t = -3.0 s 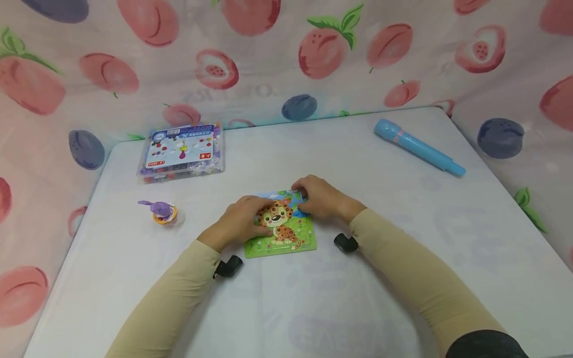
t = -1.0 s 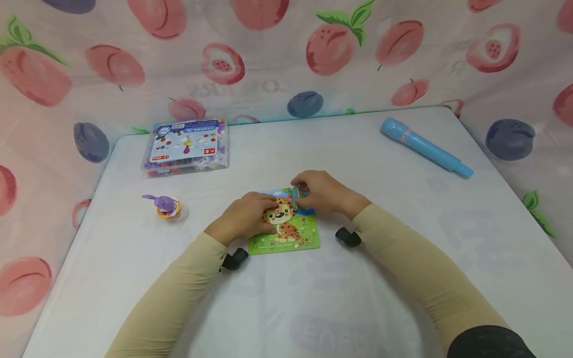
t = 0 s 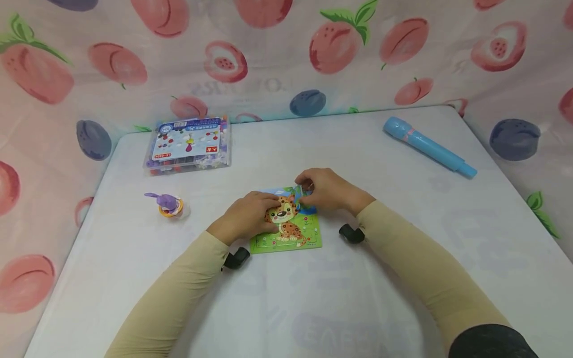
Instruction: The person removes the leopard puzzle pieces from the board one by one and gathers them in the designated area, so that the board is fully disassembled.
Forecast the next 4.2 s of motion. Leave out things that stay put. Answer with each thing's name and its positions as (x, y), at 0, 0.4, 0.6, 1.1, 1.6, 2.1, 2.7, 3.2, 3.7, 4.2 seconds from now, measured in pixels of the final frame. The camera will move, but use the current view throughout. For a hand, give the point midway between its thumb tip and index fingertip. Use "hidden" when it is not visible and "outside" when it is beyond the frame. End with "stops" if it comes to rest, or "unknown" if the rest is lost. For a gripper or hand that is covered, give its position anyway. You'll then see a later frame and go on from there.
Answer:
blue and green leafy corner puzzle piece: (303, 195) (303, 195) (303, 193) (302, 195) (302, 195) (308, 192) (323, 185) (361, 183) (392, 187) (408, 183)
right hand: (300, 191) (301, 193) (300, 192) (303, 193) (303, 195) (312, 191) (328, 183) (365, 180) (395, 186) (413, 184)

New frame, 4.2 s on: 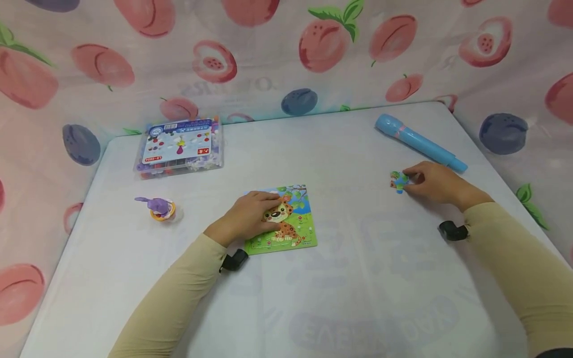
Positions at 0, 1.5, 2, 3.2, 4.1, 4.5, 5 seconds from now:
blue and green leafy corner puzzle piece: (400, 180) (409, 176) stops
right hand: (405, 180) (407, 177) (412, 176) (313, 185) (289, 197) (287, 199) (285, 196)

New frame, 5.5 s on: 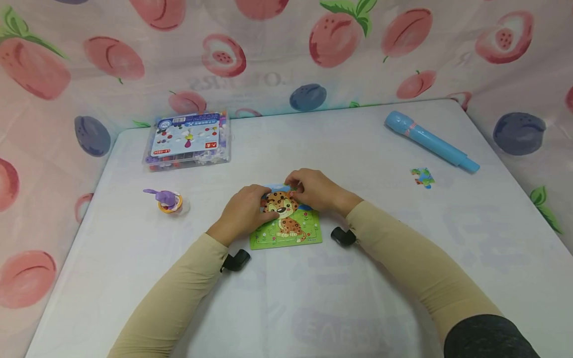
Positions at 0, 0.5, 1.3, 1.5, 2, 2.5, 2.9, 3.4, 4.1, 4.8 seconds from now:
leopard forehead puzzle piece: (280, 195) (280, 195) (279, 195) (278, 195) (277, 197) (279, 197) (299, 192) (350, 182) (390, 181) (398, 179)
right hand: (290, 191) (288, 191) (285, 189) (286, 192) (284, 195) (288, 195) (308, 189) (358, 181) (398, 178) (407, 177)

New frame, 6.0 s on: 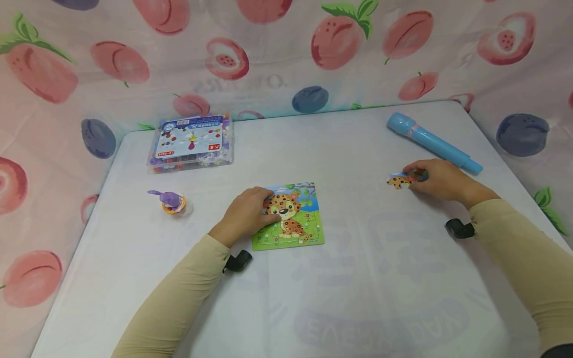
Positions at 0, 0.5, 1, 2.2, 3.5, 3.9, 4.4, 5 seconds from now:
left hand: (278, 205) (278, 205) (277, 205) (265, 205) unknown
right hand: (407, 178) (406, 178) (401, 171) (310, 183) (276, 207) (275, 207) (276, 206) (275, 198)

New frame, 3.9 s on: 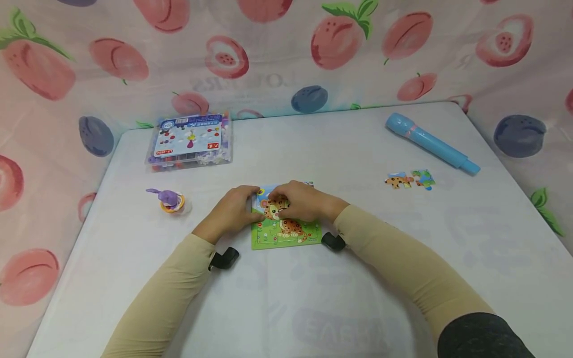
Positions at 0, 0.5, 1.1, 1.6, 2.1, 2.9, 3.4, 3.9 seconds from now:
sun and leopard ear corner puzzle piece: (262, 197) (264, 197) (265, 197) (266, 196) (266, 197) (283, 189) (315, 187) (343, 185)
right hand: (274, 206) (275, 205) (274, 197) (273, 196) (273, 196) (291, 188) (323, 184) (350, 182)

